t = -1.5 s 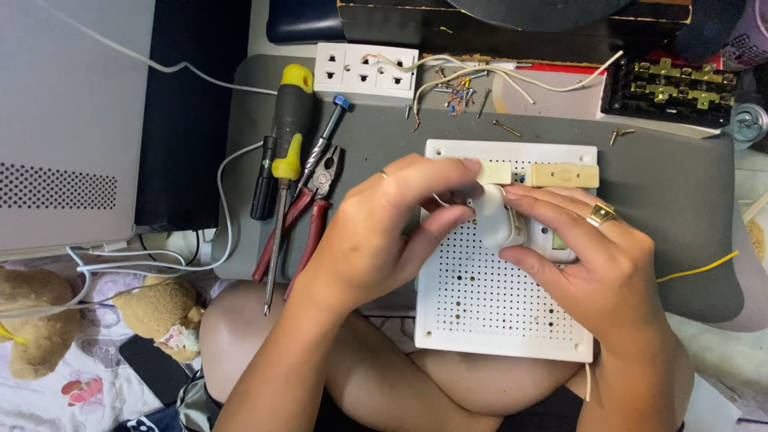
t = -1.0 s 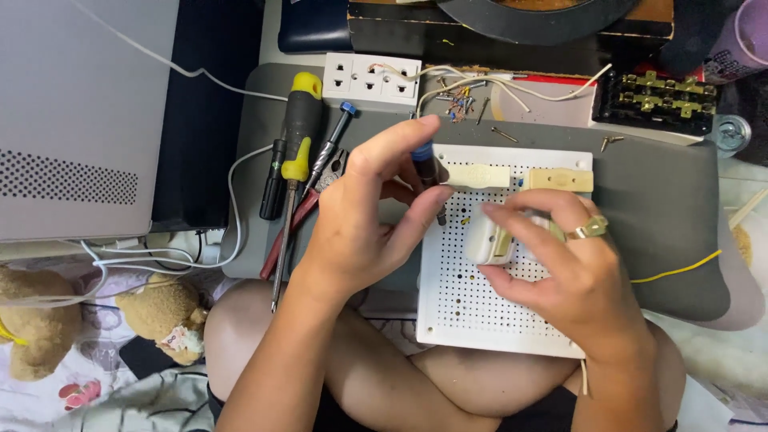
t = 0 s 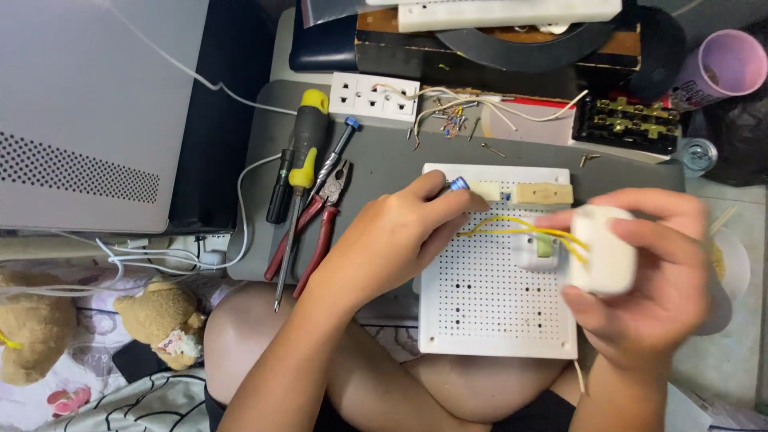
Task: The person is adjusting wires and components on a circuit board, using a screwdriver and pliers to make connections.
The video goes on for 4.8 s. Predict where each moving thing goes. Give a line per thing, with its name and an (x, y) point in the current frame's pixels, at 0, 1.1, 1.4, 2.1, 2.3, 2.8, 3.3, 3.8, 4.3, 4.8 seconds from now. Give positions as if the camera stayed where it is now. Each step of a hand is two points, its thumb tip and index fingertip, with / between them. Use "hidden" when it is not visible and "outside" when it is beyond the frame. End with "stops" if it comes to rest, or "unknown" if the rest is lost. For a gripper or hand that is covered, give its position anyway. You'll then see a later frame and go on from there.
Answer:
small black screwdriver with blue cap: (456, 188) (468, 202) (402, 153) (331, 63) (308, 33) outside (534, 215) (530, 221) (541, 223) (554, 225)
white switch with two yellow wires: (602, 250) (533, 219) (481, 203) (366, 82) (359, 95) (361, 82) stops
white switch with green rocker and yellow and white wires: (536, 248) (536, 248) (536, 248) (536, 248) (536, 248) (536, 248) (511, 253) (513, 258) stops
white perforated mounting board: (498, 262) (498, 265) (498, 265) (498, 265) (498, 265) (498, 265) (477, 275) stops
left hand: (452, 218)/(480, 209) (489, 248)/(475, 256) (431, 193)/(421, 206) (321, 58)/(322, 58) (322, 69)/(317, 70) (292, 16)/outside (537, 229)/(531, 158) (531, 237)/(540, 195) (545, 245)/(607, 231) (551, 253)/(600, 224)
right hand: (567, 288)/(615, 231) (544, 250)/(545, 201) (549, 244)/(564, 192) (648, 202)/(631, 199) (629, 205)/(616, 204) (550, 280)/(556, 228) (510, 288)/(506, 234) (504, 284)/(514, 245) (503, 281)/(547, 276) (503, 274)/(539, 276)

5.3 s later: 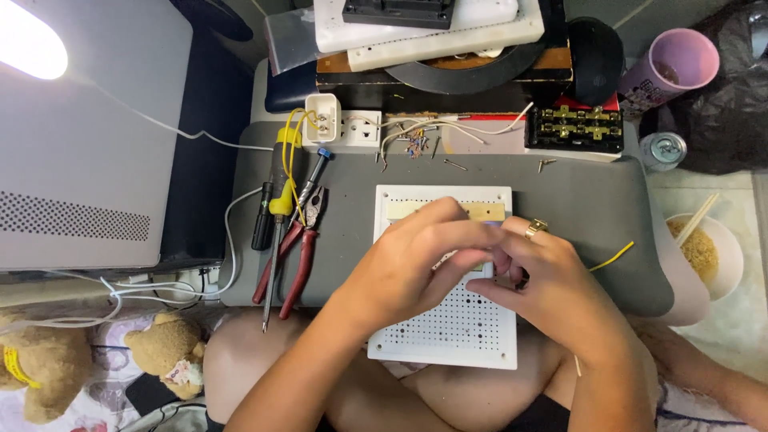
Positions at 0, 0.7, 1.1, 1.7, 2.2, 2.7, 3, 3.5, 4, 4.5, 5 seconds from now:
small black screwdriver with blue cap: (490, 228) (492, 227) (490, 227) (481, 232) (481, 228) (482, 236) (484, 232) (475, 242) (498, 232) (483, 235) (473, 232)
left hand: (476, 253)/(488, 231) (470, 243)/(489, 232) (472, 243)/(489, 225) (485, 260)/(476, 248) (479, 256)/(476, 233) (473, 257)/(475, 239) (479, 255)/(479, 244) (492, 262)/(471, 256) (481, 258)/(488, 233) (496, 254)/(485, 237) (487, 257)/(472, 241)
right hand: (468, 285)/(492, 270) (468, 282)/(501, 272) (469, 285)/(480, 254) (472, 283)/(465, 241) (468, 284)/(509, 278) (475, 271)/(501, 275) (465, 265)/(481, 262) (472, 265)/(478, 249) (470, 260)/(471, 234) (464, 267)/(470, 256) (463, 263)/(476, 253)

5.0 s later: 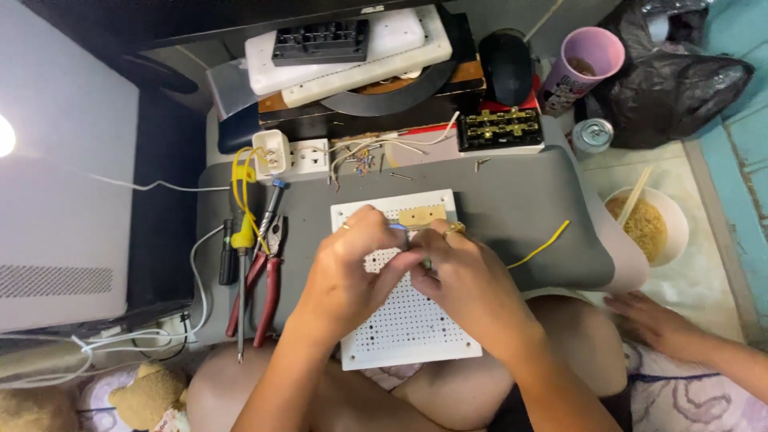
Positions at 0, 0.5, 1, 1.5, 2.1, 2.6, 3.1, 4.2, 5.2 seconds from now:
small black screwdriver with blue cap: (401, 235) (404, 247) (401, 249) (402, 246) (337, 235) (212, 234) (204, 240) (264, 234) (358, 243)
left hand: (418, 255)/(400, 244) (419, 258)/(382, 254) (420, 260)/(383, 255) (413, 260)/(383, 248) (351, 245)/(317, 233) (231, 237)/(161, 248) (227, 234)/(171, 237) (278, 237)/(226, 217) (364, 250)/(334, 223)
right hand: (411, 266)/(419, 254) (414, 261)/(427, 259) (416, 260)/(429, 266) (416, 261)/(427, 262) (422, 258)/(428, 264) (419, 243)/(421, 243) (385, 168)/(387, 166) (571, 168)/(559, 180) (595, 203)/(600, 179)

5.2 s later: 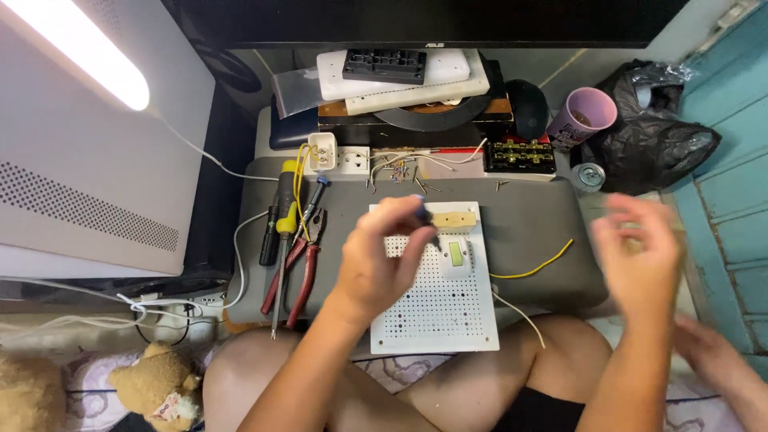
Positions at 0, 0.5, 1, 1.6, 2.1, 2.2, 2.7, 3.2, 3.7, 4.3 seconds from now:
small black screwdriver with blue cap: (426, 222) (403, 218) (396, 202) (394, 200) (373, 192) (335, 171) (183, 179) (193, 183) (206, 175) (357, 202)
white switch with green rocker and yellow and white wires: (456, 257) (456, 257) (457, 261) (520, 261) (563, 180) (480, 158) (351, 153) (328, 145) (332, 152) (343, 154)
left hand: (427, 231)/(412, 201) (404, 219)/(385, 186) (410, 242)/(413, 216) (405, 229)/(407, 214) (387, 222)/(388, 205) (342, 211)/(360, 182) (213, 185)/(226, 171) (220, 186)/(231, 174) (233, 187)/(245, 174) (360, 229)/(368, 222)
right hand: (605, 221)/(610, 201) (452, 278)/(449, 238) (447, 280)/(446, 244) (498, 294)/(538, 232) (547, 235)/(562, 135) (453, 182)/(465, 124) (331, 167)/(342, 135) (320, 163)/(301, 126) (333, 175)/(320, 144) (452, 219)/(450, 195)

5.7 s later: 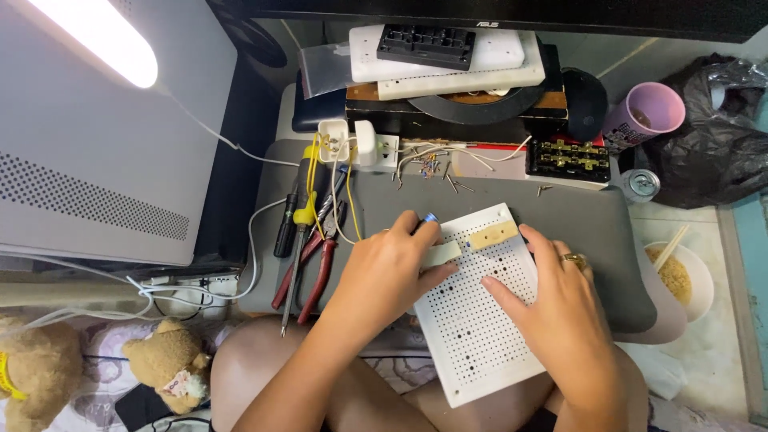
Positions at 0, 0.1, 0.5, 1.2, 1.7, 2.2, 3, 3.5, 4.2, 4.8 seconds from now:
small black screwdriver with blue cap: (428, 221) (431, 221) (439, 229) (418, 206) (408, 184) (397, 185) (439, 238) hidden hidden (461, 250)
cream rectangular fuse cover: (440, 253) (442, 254) (451, 260) (429, 229) (425, 201) stops
left hand: (452, 268)/(431, 243) (451, 268)/(433, 243) (455, 275)/(434, 255) (429, 239)/(425, 241) (391, 214)/(418, 194) (405, 201)/(433, 168) (449, 244)/(448, 217) (451, 246)/(473, 229) (459, 252)/(469, 230) (451, 254)/(462, 234)
right hand: (488, 281)/(523, 229) (478, 282)/(515, 224) (466, 286)/(490, 227) (466, 285)/(487, 224) (458, 278)/(456, 236) (455, 276)/(454, 247) (459, 276)/(452, 243) (459, 276)/(456, 237) (459, 272)/(458, 236) (463, 272)/(460, 244)

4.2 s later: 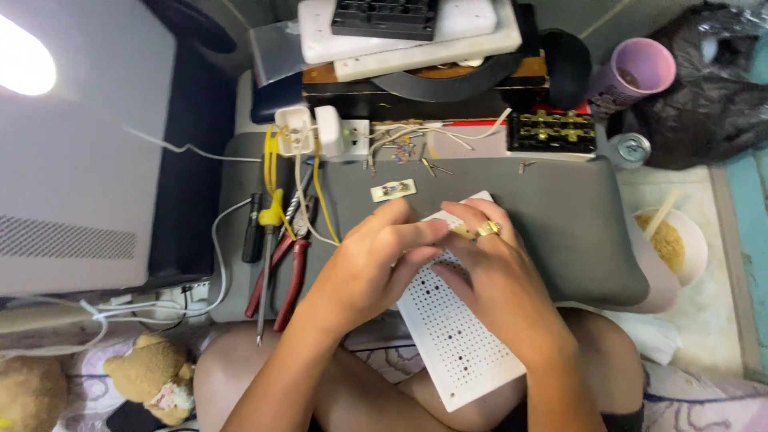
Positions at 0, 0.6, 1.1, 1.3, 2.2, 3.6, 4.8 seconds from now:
white perforated mounting board: (468, 300) (475, 301) (466, 301) (465, 301) (463, 300) (483, 307) (477, 305)
left hand: (430, 247)/(438, 223) (423, 250)/(432, 228) (427, 248)/(441, 224) (431, 250)/(439, 227) (425, 242)/(422, 221) (433, 253)/(436, 233) (425, 244)/(445, 218)
right hand: (437, 265)/(433, 226) (442, 264)/(435, 235) (438, 268)/(427, 224) (436, 266)/(434, 234) (437, 268)/(428, 229) (447, 265)/(445, 244) (444, 267)/(440, 240)

